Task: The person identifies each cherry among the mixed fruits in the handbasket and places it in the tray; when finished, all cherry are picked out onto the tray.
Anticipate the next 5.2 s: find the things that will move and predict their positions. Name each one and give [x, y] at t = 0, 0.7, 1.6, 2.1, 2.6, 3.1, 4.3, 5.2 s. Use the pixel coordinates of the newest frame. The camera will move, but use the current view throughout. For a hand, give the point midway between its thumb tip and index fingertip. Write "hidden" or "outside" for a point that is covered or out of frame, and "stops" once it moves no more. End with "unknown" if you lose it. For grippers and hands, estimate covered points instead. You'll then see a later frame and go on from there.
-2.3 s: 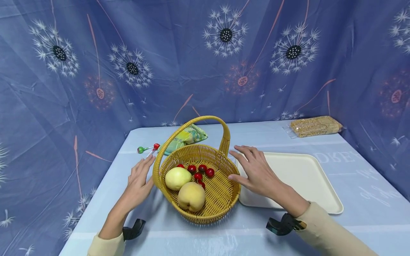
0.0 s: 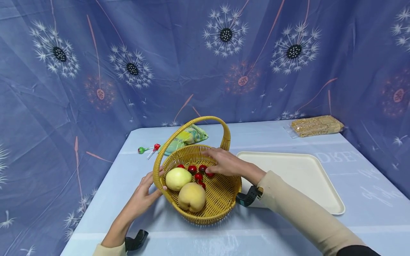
red cherry: [210, 174] [210, 174] [210, 174] [209, 174] [209, 174] [207, 172] [224, 162] [248, 161]
right hand: [202, 162] [200, 162] [206, 173] [207, 177] [208, 180] [206, 176] [223, 165] [248, 162]

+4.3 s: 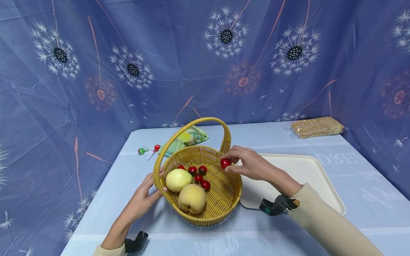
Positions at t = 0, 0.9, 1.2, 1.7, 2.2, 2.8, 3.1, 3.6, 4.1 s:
red cherry: [225, 164] [248, 162] [249, 165] [247, 167] stops
right hand: [223, 166] [248, 164] [248, 167] [247, 169] [246, 169] [246, 169] [245, 165] [238, 160] [223, 162]

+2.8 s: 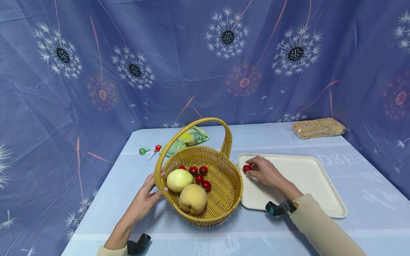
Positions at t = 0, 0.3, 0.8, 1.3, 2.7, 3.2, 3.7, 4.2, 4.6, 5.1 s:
red cherry: [206, 186] [206, 186] [206, 186] [206, 186] [206, 186] [206, 186] [206, 185] [206, 186] [206, 181] [210, 174]
right hand: [247, 169] [246, 166] [239, 160] [224, 163] [199, 173] [201, 182] [203, 187] [205, 191] [204, 185] [207, 178]

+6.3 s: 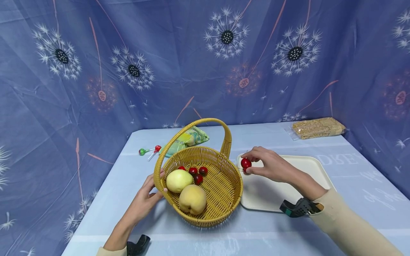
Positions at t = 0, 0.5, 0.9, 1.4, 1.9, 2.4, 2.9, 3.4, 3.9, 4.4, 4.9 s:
red cherry: [246, 164] [257, 165] [259, 168] stops
right hand: [245, 166] [257, 166] [259, 170] [258, 172] [256, 173] [256, 169] [245, 165] [227, 166] [209, 166] [199, 165] [196, 168]

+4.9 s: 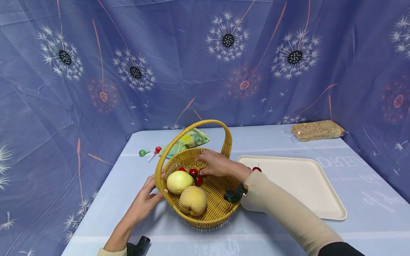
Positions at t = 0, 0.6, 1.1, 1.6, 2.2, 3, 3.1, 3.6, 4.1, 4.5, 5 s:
red cherry: [203, 173] [204, 172] [204, 173] [202, 170] [203, 167] [233, 163] [239, 165] [253, 173] [251, 179] stops
right hand: [197, 169] [200, 175] [202, 177] [199, 174] [201, 170] [232, 166] [237, 168] [252, 175] [251, 182] [250, 183] [249, 179]

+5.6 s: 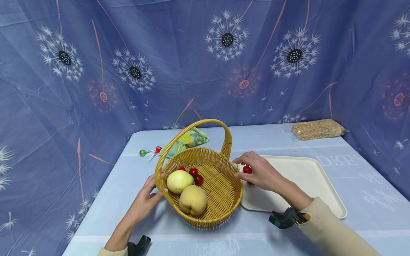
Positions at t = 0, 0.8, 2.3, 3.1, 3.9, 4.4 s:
red cherry: [199, 180] [199, 180] [199, 180] [199, 180] [201, 169] [218, 167]
right hand: [235, 171] [206, 167] [195, 179] [197, 181] [199, 171] [216, 169]

